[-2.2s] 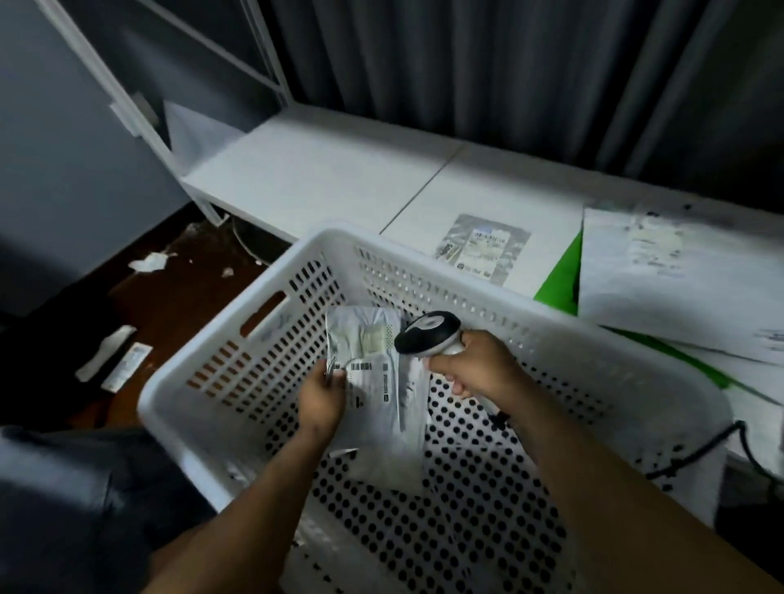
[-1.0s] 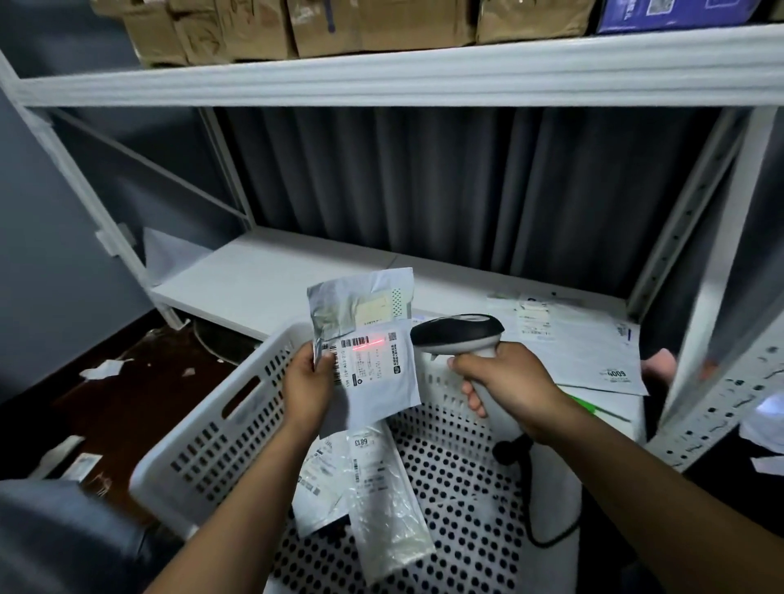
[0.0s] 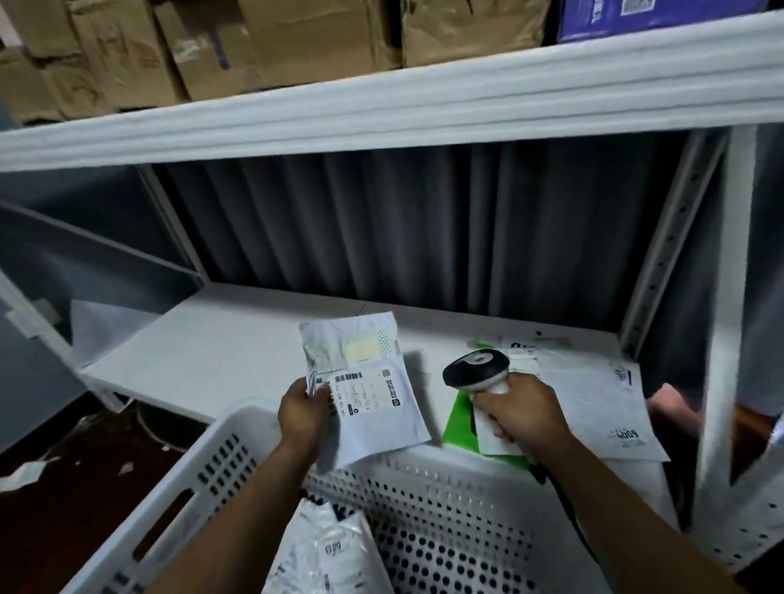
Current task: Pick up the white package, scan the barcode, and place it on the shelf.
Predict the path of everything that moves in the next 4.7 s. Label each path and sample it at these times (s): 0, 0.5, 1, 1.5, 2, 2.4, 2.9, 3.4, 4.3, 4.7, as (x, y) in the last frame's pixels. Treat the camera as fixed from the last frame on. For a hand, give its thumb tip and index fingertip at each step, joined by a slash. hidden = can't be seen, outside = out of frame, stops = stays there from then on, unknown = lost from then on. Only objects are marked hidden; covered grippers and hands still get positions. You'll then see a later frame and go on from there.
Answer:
handheld barcode scanner: (481, 375) (455, 363) (408, 390) (376, 542) (380, 506) (352, 494) (375, 434) (378, 413) (439, 356) (446, 371)
grey-white poly mailer: (363, 388) (387, 382) (379, 396) stops
long white bubble mailer: (353, 557) (353, 557) (353, 557) outside outside (293, 557) (285, 484) (285, 489) (363, 379) (383, 378)
left hand: (324, 387)/(327, 385) (360, 373)/(359, 374) (321, 425)/(320, 404) outside outside (260, 593)/(264, 564) (245, 486)/(248, 476) (247, 478)/(251, 468) (325, 382)/(324, 372) (355, 370)/(352, 363)
right hand: (476, 396)/(486, 406) (452, 380)/(461, 387) (405, 410)/(419, 408) (375, 568)/(383, 553) (373, 530)/(386, 527) (349, 528)/(356, 516) (379, 463)/(378, 445) (385, 439)/(392, 427) (433, 374)/(444, 377) (437, 386)/(450, 392)

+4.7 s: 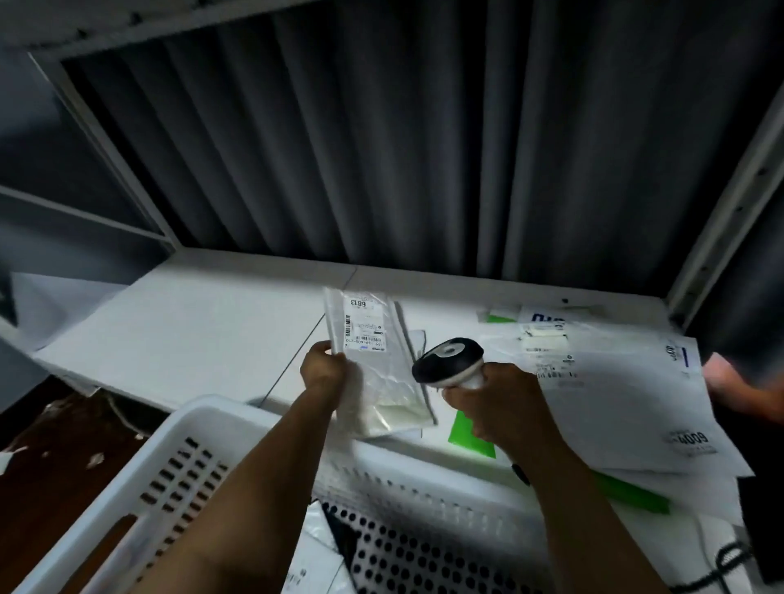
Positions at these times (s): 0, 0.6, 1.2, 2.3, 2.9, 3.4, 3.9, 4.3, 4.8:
handheld barcode scanner: (453, 366) (410, 461) outside outside outside outside (527, 473) (448, 411) (385, 479)
long white bubble mailer: (375, 363) (350, 351) stops
small white labelled package: (309, 561) (309, 561) (297, 589) (304, 545) (302, 478) (304, 460) (345, 402) (375, 371) (360, 388)
left hand: (338, 356)/(335, 345) (280, 454)/(292, 428) outside/(236, 589) outside outside/(187, 593) (209, 563)/(214, 541) (286, 448)/(279, 424) (348, 392)/(341, 369) (276, 455)/(285, 431)
right hand: (442, 388)/(460, 395) (403, 496)/(431, 492) outside outside outside outside (496, 511)/(524, 515) (440, 440)/(465, 457) (373, 514)/(407, 528)

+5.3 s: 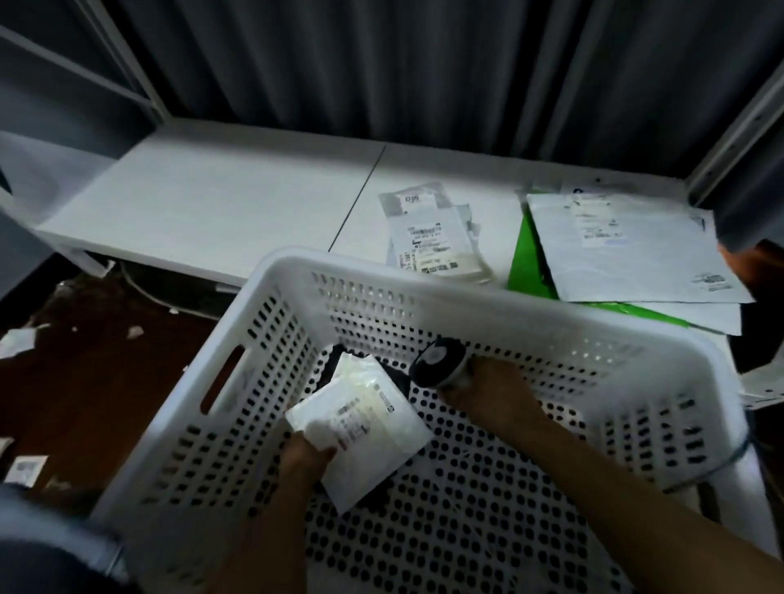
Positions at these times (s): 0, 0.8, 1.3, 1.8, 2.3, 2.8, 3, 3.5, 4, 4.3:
handheld barcode scanner: (442, 365) (450, 366) (523, 373) (722, 502) (705, 456) (760, 432) (754, 426) (697, 398) (626, 268) (624, 223)
square white bubble mailer with red logo: (360, 431) (401, 418) (386, 471) (525, 562) (448, 397) (363, 371) (371, 365) (413, 360) (405, 218) (444, 205)
left hand: (329, 452)/(307, 436) (360, 439)/(359, 429) (336, 396)/(348, 386) (356, 424)/(350, 372) (326, 434)/(333, 403) (288, 430)/(290, 403) (295, 429)/(303, 402) (330, 426)/(337, 402) (356, 275)/(352, 261) (410, 233)/(403, 226)
right hand: (441, 378)/(458, 394) (445, 385)/(467, 401) (508, 405)/(513, 407) (655, 531)/(655, 485) (641, 473)/(648, 446) (690, 433)/(682, 457) (684, 430)/(683, 457) (640, 407)/(649, 443) (591, 288)/(603, 306) (595, 235)/(607, 254)

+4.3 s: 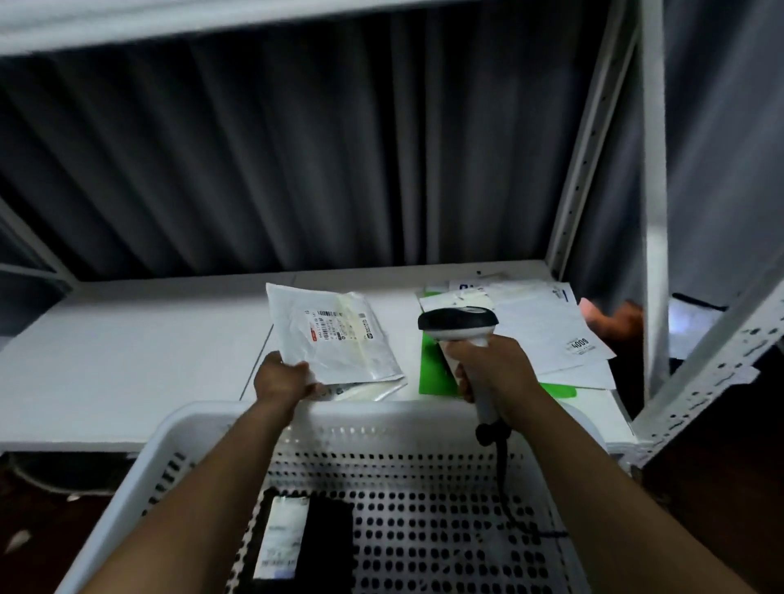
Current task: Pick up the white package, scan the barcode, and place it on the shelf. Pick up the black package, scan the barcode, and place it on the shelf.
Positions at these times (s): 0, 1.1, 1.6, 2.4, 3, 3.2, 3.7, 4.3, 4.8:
handheld barcode scanner: (463, 333) (352, 513) (349, 537) (365, 537) (499, 494) (478, 467) (474, 473) (487, 464) (486, 344)
square white bubble mailer with red logo: (332, 334) (357, 340) stops
black package with white label: (301, 541) (301, 541) (300, 582) (309, 558) (379, 541) (371, 525) (287, 450) (297, 448) (296, 393)
left hand: (307, 366)/(301, 359) outside/(233, 586) outside/(231, 590) (269, 582)/(271, 573) outside/(281, 530) (277, 553)/(279, 516) (229, 488)/(230, 456) (239, 484)/(240, 454) (235, 395)/(232, 382)
right hand: (446, 346)/(457, 361) (350, 542)/(368, 552) (348, 560)/(368, 570) (353, 584)/(361, 575) (464, 544)/(448, 486) (439, 515)/(433, 468) (447, 502)/(476, 554) (459, 493)/(483, 532) (476, 377)/(492, 378)

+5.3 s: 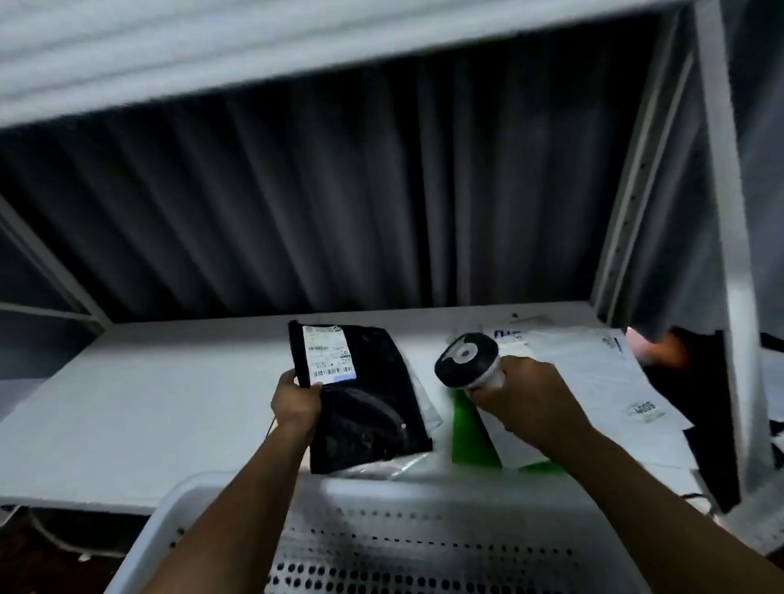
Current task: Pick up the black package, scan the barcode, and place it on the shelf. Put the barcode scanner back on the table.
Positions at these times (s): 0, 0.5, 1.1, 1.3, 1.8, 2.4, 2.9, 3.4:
handheld barcode scanner: (472, 364) (477, 378) (523, 402) (586, 441) hidden hidden hidden hidden
black package with white label: (358, 396) (371, 401) (385, 395) (387, 420) outside outside hidden hidden
left hand: (316, 383)/(299, 371) (390, 432)/(363, 389) (396, 418)/(379, 387) (391, 453)/(376, 409) outside unknown
right hand: (471, 385)/(491, 396) (473, 396)/(489, 403) (523, 426)/(547, 429) (588, 472)/(621, 469) unknown

